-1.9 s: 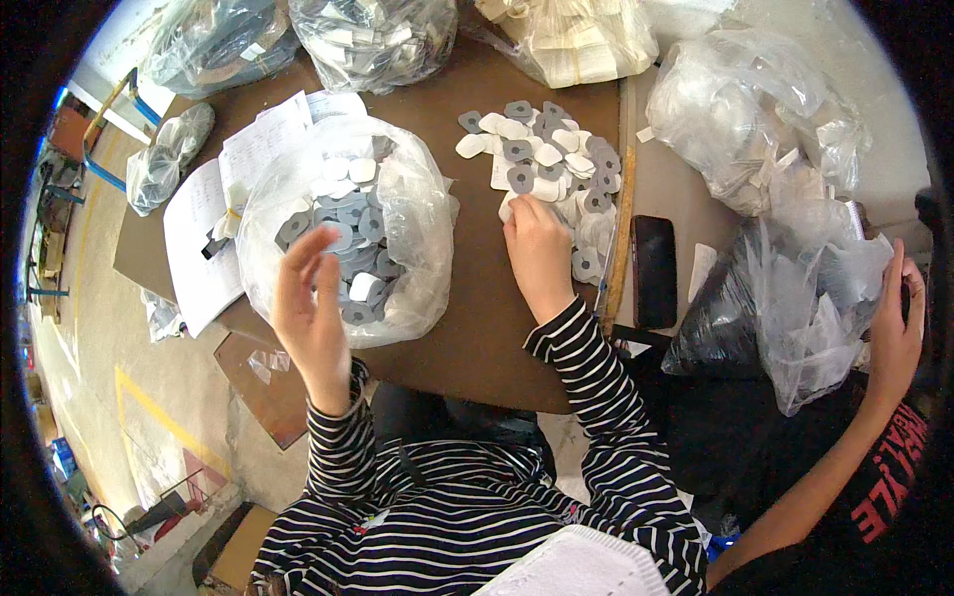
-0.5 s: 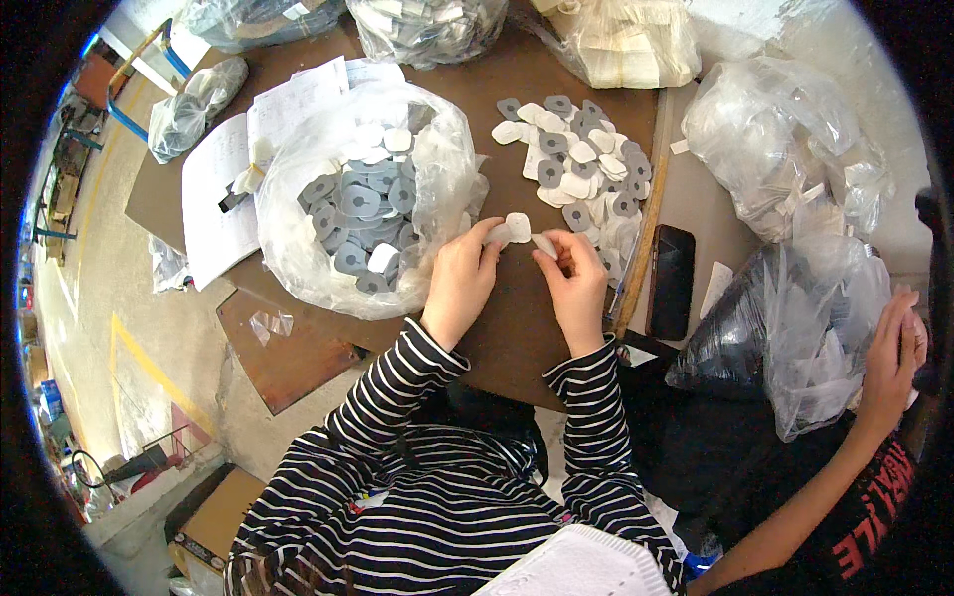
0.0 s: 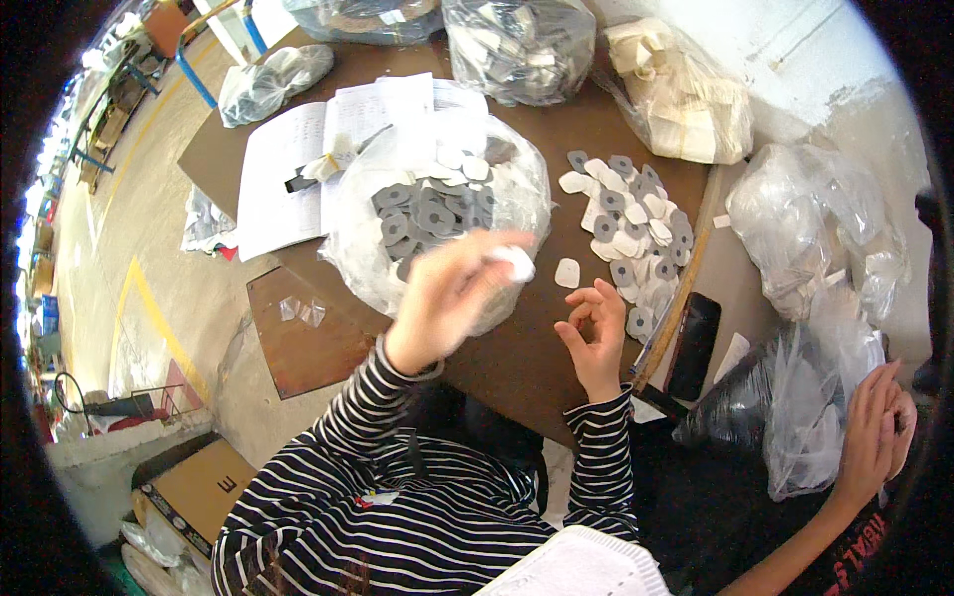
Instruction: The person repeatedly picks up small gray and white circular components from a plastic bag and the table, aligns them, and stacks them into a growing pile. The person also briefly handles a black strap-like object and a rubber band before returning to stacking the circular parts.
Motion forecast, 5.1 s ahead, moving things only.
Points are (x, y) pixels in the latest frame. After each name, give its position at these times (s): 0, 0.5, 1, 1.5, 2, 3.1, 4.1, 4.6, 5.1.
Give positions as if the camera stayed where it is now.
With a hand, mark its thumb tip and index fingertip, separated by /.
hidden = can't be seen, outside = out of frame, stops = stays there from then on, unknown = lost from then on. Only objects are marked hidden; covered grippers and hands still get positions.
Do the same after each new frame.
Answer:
open clear plastic bag of gray pieces: (435, 216) (445, 219) (392, 160) (400, 194) stops
stack of black pieces: hidden hidden hidden (704, 293) (722, 321) hidden (612, 350) (542, 362) (524, 346)
rubber-banded bundle of gray strips and white pieces: (331, 161) (331, 161) (331, 161) (331, 161) (331, 161) (331, 161) (377, 250) (503, 288) (503, 288)
left hand: (507, 270)/(523, 242) (372, 240)/(360, 203) (285, 169)/(266, 111) (464, 223)/(459, 147) (725, 298)/(749, 239) (494, 307)/(487, 239) (378, 273)/(367, 236) (537, 376)/(541, 348) (510, 352)/(517, 334)
right hand: (555, 321)/(593, 278) (541, 226)/(544, 201) (496, 185)/(514, 119) (723, 294)/(716, 262) (691, 355)/(673, 335) (666, 265)/(651, 234) (635, 334)/(628, 314) (555, 358)/(548, 341) (532, 364)/(549, 324)

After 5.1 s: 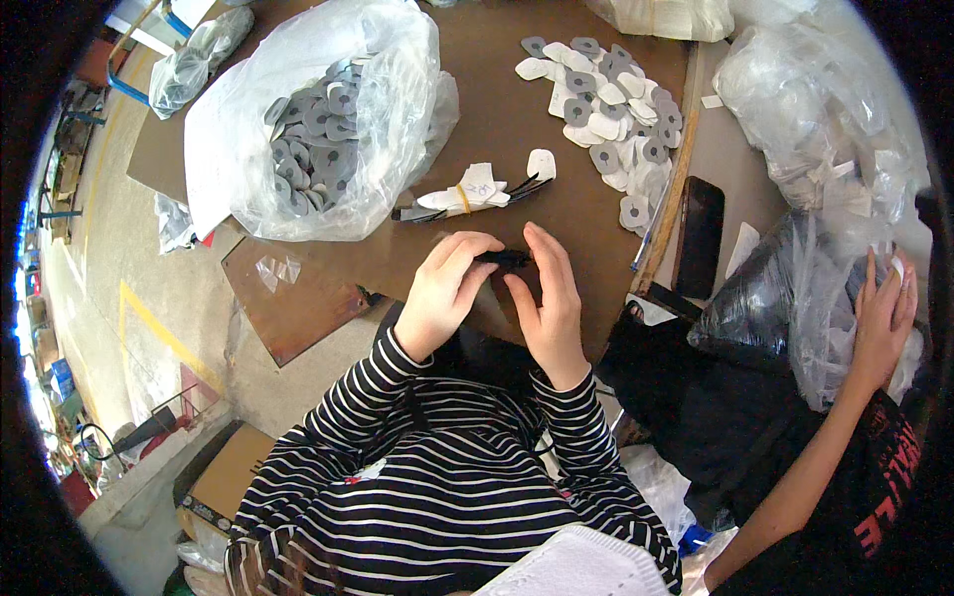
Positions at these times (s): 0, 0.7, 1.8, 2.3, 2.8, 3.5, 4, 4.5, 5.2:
stack of black pieces: (504, 258) (485, 254) (468, 253) (477, 249) (397, 245) (433, 240) (447, 263) (475, 288) (474, 253)
rubber-banded bundle of gray strips and white pieces: (468, 195) (468, 195) (468, 195) (468, 195) (465, 195) (499, 227) (469, 239) (478, 251) (481, 248)
left hand: (489, 268)/(494, 245) (482, 270)/(483, 227) (461, 268)/(463, 240) (462, 263)/(466, 236) (390, 260)/(388, 232) (428, 252)/(441, 217) (437, 276)/(467, 245) (462, 303)/(479, 272) (461, 266)/(480, 232)
right hand: (517, 276)/(528, 229) (492, 283)/(502, 231) (486, 268)/(482, 235) (475, 276)/(504, 224) (477, 228)/(483, 212) (501, 245)/(526, 214) (484, 269)/(490, 251) (488, 296)/(493, 274) (542, 238)/(504, 236)

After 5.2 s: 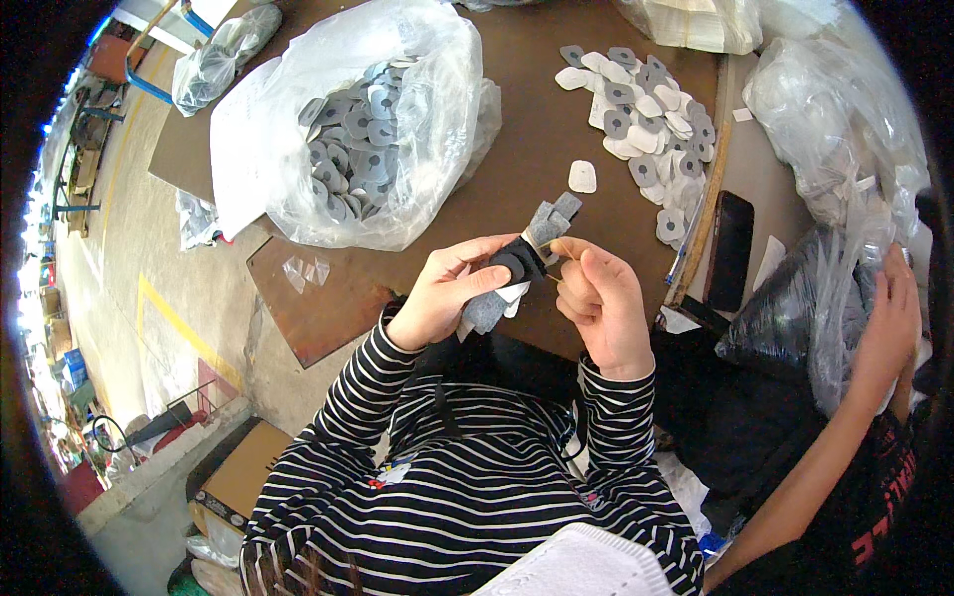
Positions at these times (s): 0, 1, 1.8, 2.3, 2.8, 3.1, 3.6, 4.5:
stack of black pieces: (517, 262) (500, 263) (517, 263) (530, 253) (522, 266) (527, 305) (513, 301) (519, 305)
rubber-banded bundle of gray strips and white pieces: (525, 258) (520, 230) (529, 236) (538, 243) (533, 234) (528, 246) (516, 244) (524, 250)
left hand: (505, 276)/(522, 242) (490, 278)/(507, 234) (504, 277)/(519, 244) (518, 268)/(531, 238) (512, 278)/(526, 240) (516, 307)/(525, 283) (504, 301)/(507, 277) (513, 308)/(515, 289)
right hand: (588, 251)/(549, 247) (535, 273)/(539, 261) (526, 281)/(545, 266) (519, 303)/(541, 295) (543, 277)/(544, 260) (541, 284)/(539, 269) (539, 281)/(552, 272) (540, 288)/(541, 277)

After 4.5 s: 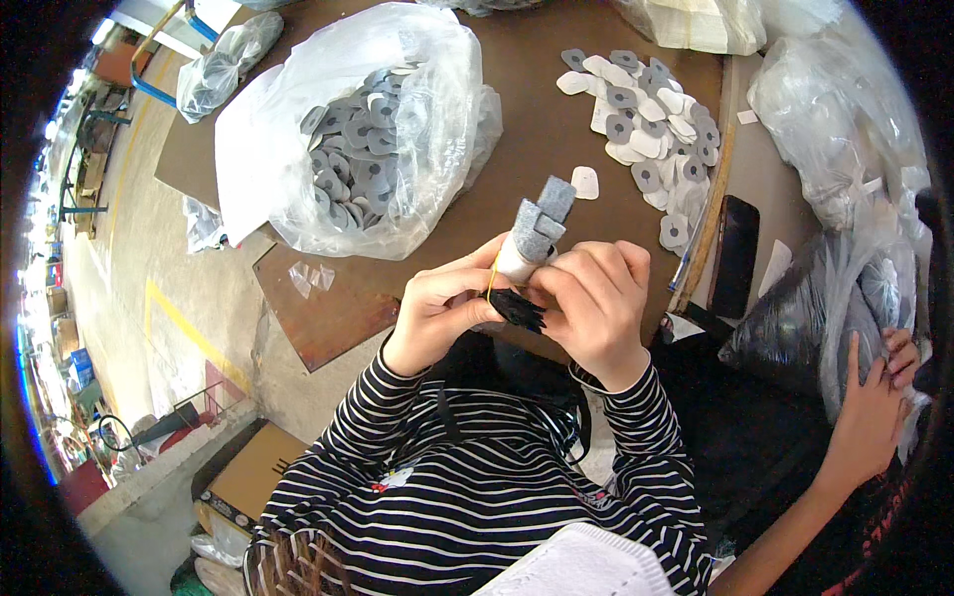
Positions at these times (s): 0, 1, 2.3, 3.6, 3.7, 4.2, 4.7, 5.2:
stack of black pieces: (516, 308) (527, 246) (542, 263) (528, 254) (510, 244) (226, 112) (224, 93) (240, 97)
rubber-banded bundle of gray strips and white pieces: (522, 253) (526, 214) (537, 264) (528, 251) (511, 239) (231, 128) (236, 119) (219, 128)
left hand: (510, 311)/(513, 293) (516, 253)/(514, 225) (525, 294)/(531, 228) (513, 286)/(513, 227) (484, 280)/(482, 212) (207, 125)/(225, 110) (198, 129)/(239, 98) (185, 147)/(223, 103)
right hand: (537, 291)/(538, 280) (513, 313)/(520, 286) (549, 254)/(546, 232) (568, 246)/(548, 216) (624, 245)/(582, 197) (670, 240)/(639, 229) (647, 232)/(617, 229) (629, 239)/(606, 238)

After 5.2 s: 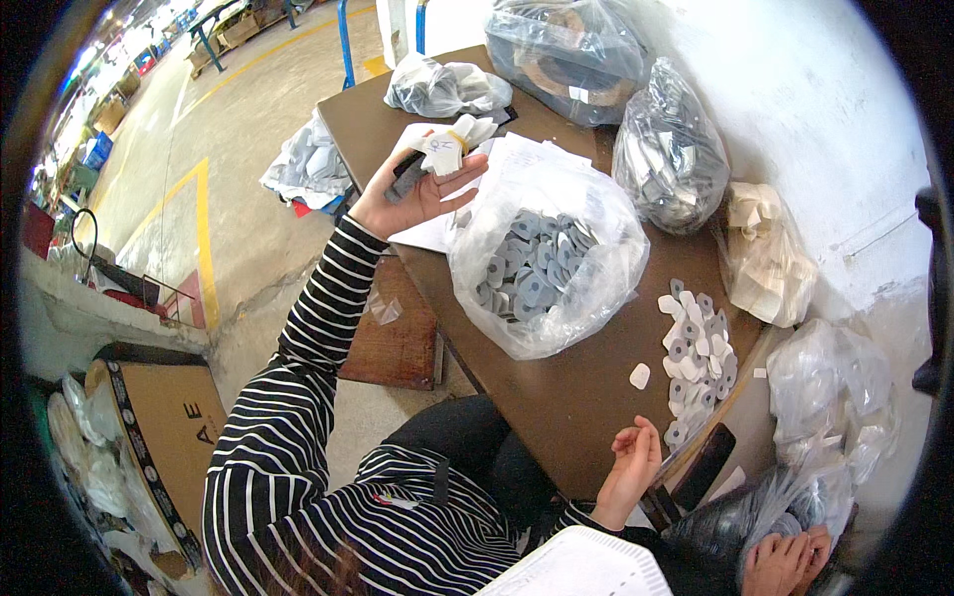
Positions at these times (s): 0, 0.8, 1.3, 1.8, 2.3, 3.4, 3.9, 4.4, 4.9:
handful of gray and white pieces: hidden hidden hidden hidden hidden (645, 396) (620, 387) (592, 389) (569, 367)
left hand: (417, 137)/(465, 138) (438, 172)/(433, 140) (471, 320)/(469, 319) (552, 387)/(569, 379) (596, 313)/(621, 287) (633, 387)/(640, 379) (618, 380)/(627, 377) (596, 366)/(613, 370) (578, 366)/(587, 350)
right hand: (650, 427)/(634, 420) (643, 435)/(631, 428) (652, 394)/(662, 380) (698, 384)/(718, 372) (667, 383)/(688, 363) (667, 391)/(666, 369) (625, 387)/(642, 371) (613, 389)/(614, 382) (627, 378)/(625, 363)

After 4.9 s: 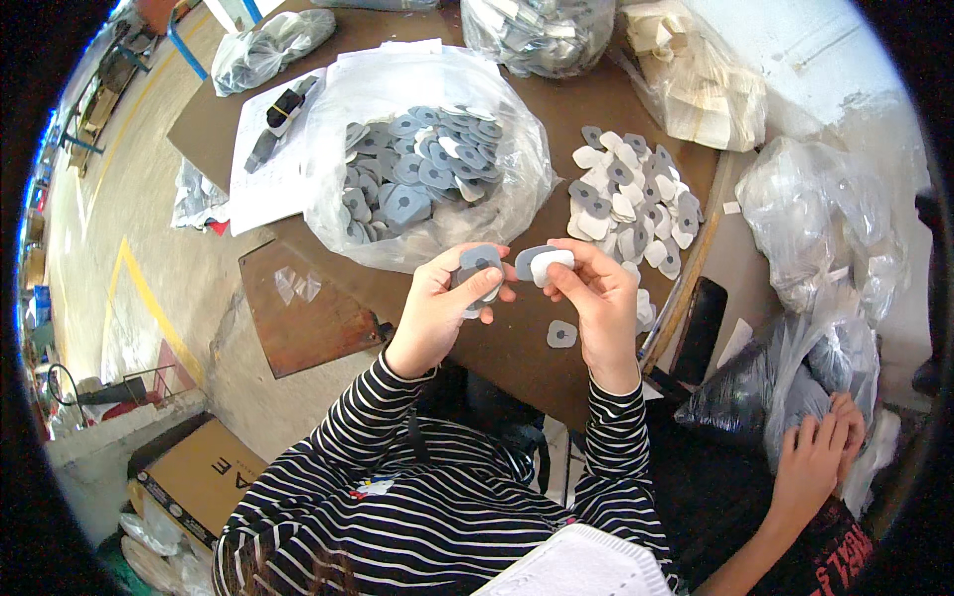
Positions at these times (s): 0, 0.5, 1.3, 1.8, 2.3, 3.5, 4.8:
handful of gray and white pieces: (480, 276) (406, 236) (404, 221) (399, 217) (399, 228) (403, 236) (398, 227)
left hand: (489, 270)/(499, 247) (398, 234)/(412, 207) (408, 226)/(402, 204) (379, 215)/(387, 201) (389, 226)/(402, 201) (419, 241)/(415, 206) (413, 246)/(396, 204)
right hand: (554, 265)/(547, 247) (512, 157)/(503, 130) (435, 208)/(434, 198) (431, 201)/(425, 187) (439, 209)/(437, 192) (431, 227)/(434, 210) (438, 208)/(436, 195)

